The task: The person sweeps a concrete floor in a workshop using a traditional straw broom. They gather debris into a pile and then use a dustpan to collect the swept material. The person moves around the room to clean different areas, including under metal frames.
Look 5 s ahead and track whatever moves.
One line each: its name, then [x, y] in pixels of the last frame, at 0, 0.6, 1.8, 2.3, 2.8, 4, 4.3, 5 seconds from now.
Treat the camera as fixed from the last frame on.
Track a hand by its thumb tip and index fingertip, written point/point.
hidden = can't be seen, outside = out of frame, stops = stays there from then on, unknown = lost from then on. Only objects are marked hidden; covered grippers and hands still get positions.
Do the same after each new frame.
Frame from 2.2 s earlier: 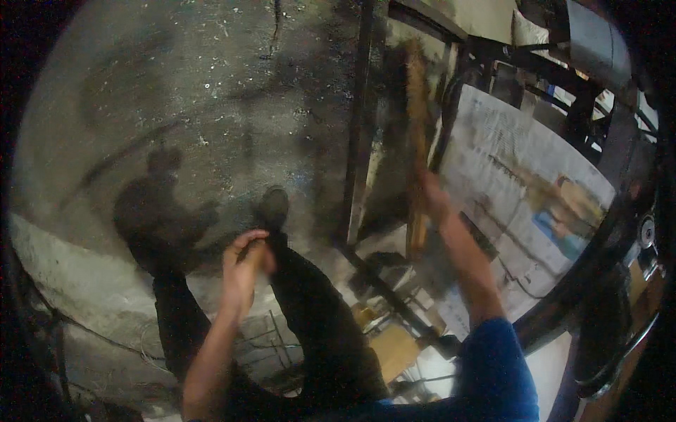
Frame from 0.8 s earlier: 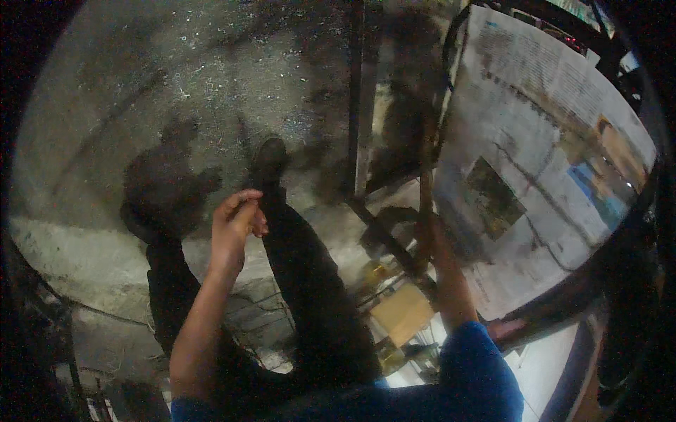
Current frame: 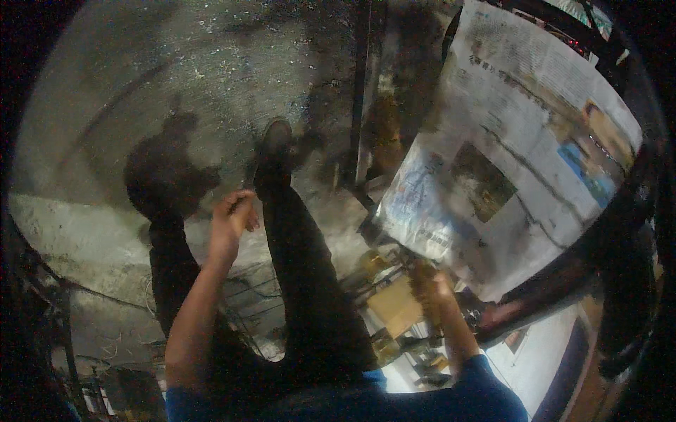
straw broom: [420, 272] [383, 297] [267, 225] [248, 263] [190, 100] [192, 18] [190, 29] [185, 69]
left hand: [247, 198]/[251, 194] [219, 333]/[224, 325] [204, 321]/[201, 284] [188, 380]/[187, 349] [112, 223]/[116, 182] [88, 92]/[110, 61] [119, 162]/[123, 124] [200, 290]/[163, 243]
right hand: [434, 272]/[421, 275] [390, 346]/[376, 341] [272, 197]/[264, 195] [250, 255]/[243, 254] [222, 62]/[225, 66] outside outside/[223, 3] [188, 49]/[189, 57]

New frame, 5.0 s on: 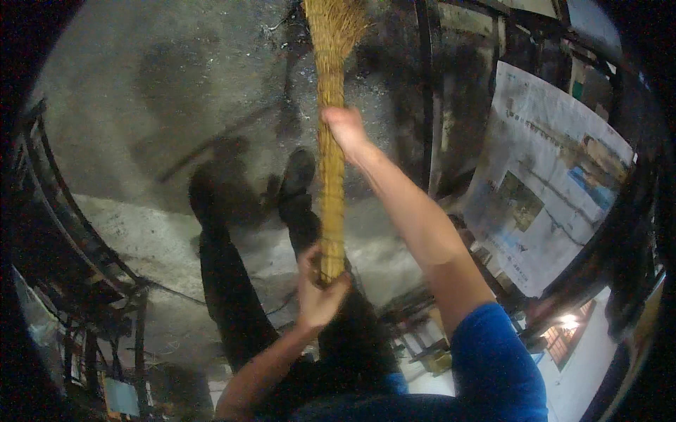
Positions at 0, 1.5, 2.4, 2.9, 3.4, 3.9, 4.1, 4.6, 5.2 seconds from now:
straw broom: [333, 132] [380, 264] [383, 307] [384, 295] [388, 293] [389, 281] [403, 275] [384, 266] [396, 282]
left hand: [346, 272]/[321, 243] [283, 44]/[285, 38] [260, 1]/outside [384, 156]/[392, 132] [331, 155]/[338, 144] [268, 53]/[274, 29] [241, 88]/[245, 61] [248, 230]/[249, 217] [348, 196]/[333, 173]
right hand: [324, 113]/[323, 117] [428, 353]/[433, 326] [415, 388]/[414, 375] [417, 371]/[416, 355] [426, 373]/[431, 348] [427, 348]/[411, 340] [414, 336]/[403, 329] [385, 264]/[379, 264] [410, 370]/[408, 346]

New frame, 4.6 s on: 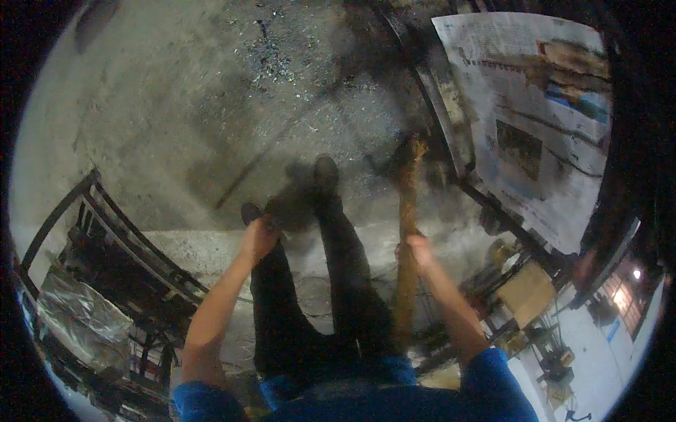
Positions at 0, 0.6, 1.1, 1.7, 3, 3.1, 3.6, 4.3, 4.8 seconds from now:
straw broom: [408, 243] [399, 251] [398, 252] [383, 256] [489, 162] [484, 159] [503, 173] [467, 222] [452, 219]
left hand: [275, 229]/[275, 220] [331, 185]/[319, 171] [288, 150]/[285, 133] [287, 159]/[288, 150] [240, 197]/[242, 187] [236, 199]/[238, 189] [248, 217]/[250, 208] [279, 214]/[281, 208] [252, 237]/[252, 230]
right hand: [408, 241]/[403, 242] [425, 339]/[421, 313] [430, 348]/[424, 323] [431, 348]/[430, 316] [489, 158]/[483, 155] [486, 152]/[481, 149] [506, 171]/[502, 164] [479, 264]/[479, 243] [465, 257]/[467, 232]

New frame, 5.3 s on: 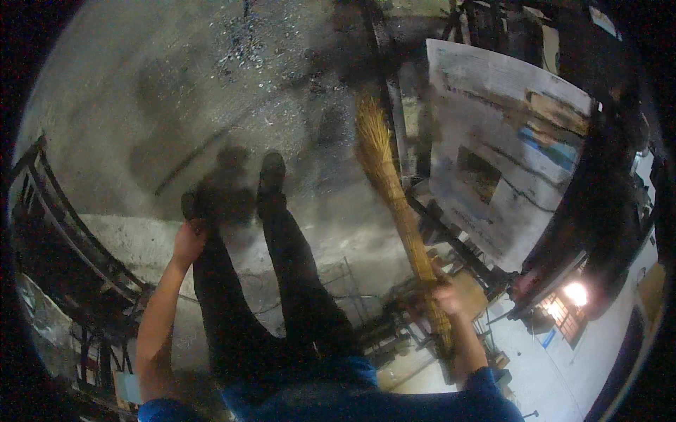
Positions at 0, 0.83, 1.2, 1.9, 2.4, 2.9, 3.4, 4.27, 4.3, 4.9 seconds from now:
straw broom: [409, 230] [467, 182] [428, 102] [454, 113] [429, 195] [350, 196] [295, 152] [325, 94] [324, 91] [315, 101]
left hand: [205, 229]/[207, 221] [220, 218]/[223, 213] [205, 221]/[205, 211] [204, 226]/[205, 216] [390, 322]/[397, 304] [331, 207]/[336, 216] [256, 201]/[266, 189] [318, 184]/[316, 165] [320, 161]/[320, 147] [318, 198]/[317, 178]
right hand: [430, 289]/[429, 262] [480, 195]/[474, 190] [430, 89]/[425, 85] [466, 135]/[458, 127] [445, 251]/[438, 233] [361, 183]/[356, 182] [306, 133]/[314, 120] [321, 86]/[332, 65] [324, 73]/[332, 55] [317, 83]/[322, 65]

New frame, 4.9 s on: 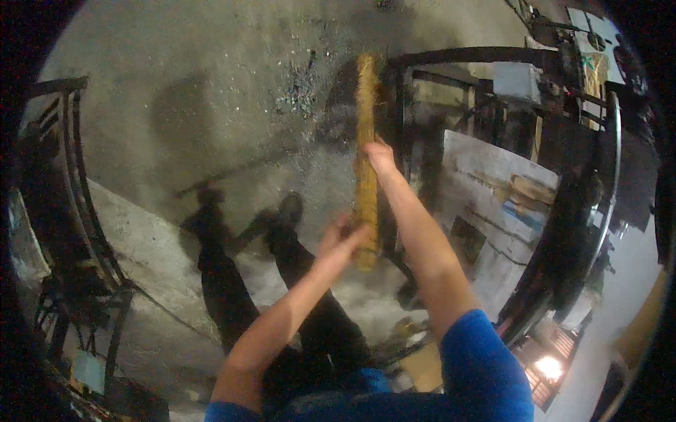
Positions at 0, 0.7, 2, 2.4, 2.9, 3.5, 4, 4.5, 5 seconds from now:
straw broom: [367, 160] [358, 291] [342, 232] [325, 312] [281, 244] [273, 232] [274, 260] [242, 253] [117, 72]
long steel lever bar: hidden hidden hidden hidden hidden hidden hidden [602, 72] [624, 139]
left hand: [366, 229]/[361, 217] [64, 290]/[69, 260] unknown
right hand: [365, 147]/[369, 133] [359, 326]/[355, 302] [331, 250]/[326, 255] [312, 319]/[308, 320] [271, 271]/[266, 266] [252, 234]/[249, 236] [258, 276]/[256, 275] [224, 286]/[211, 280] [80, 113]/[75, 105]

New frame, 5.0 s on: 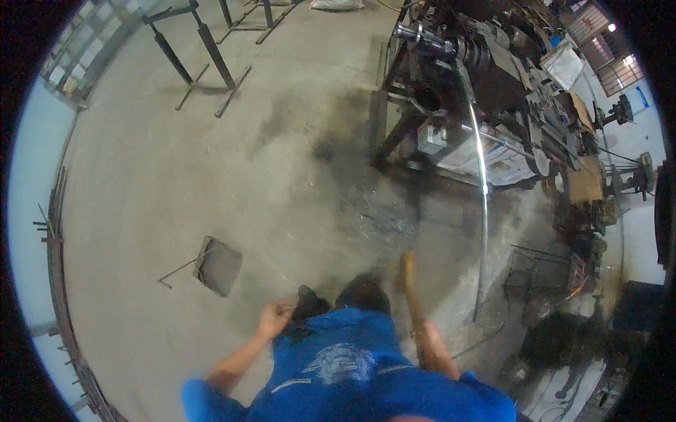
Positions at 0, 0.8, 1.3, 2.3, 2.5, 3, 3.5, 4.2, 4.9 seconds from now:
straw broom: [416, 311] [325, 107] [318, 75] outside outside outside outside [434, 20] [441, 16]
left hand: [294, 314]/[296, 306] [194, 207]/[195, 209] [217, 63]/[220, 63] outside outside outside outside outside/[427, 1] outside
right hand: [425, 321]/[417, 325] [330, 118]/[328, 113] [315, 80]/[316, 83] outside outside outside outside/[433, 1] [436, 20]/[434, 22] [440, 4]/[442, 12]

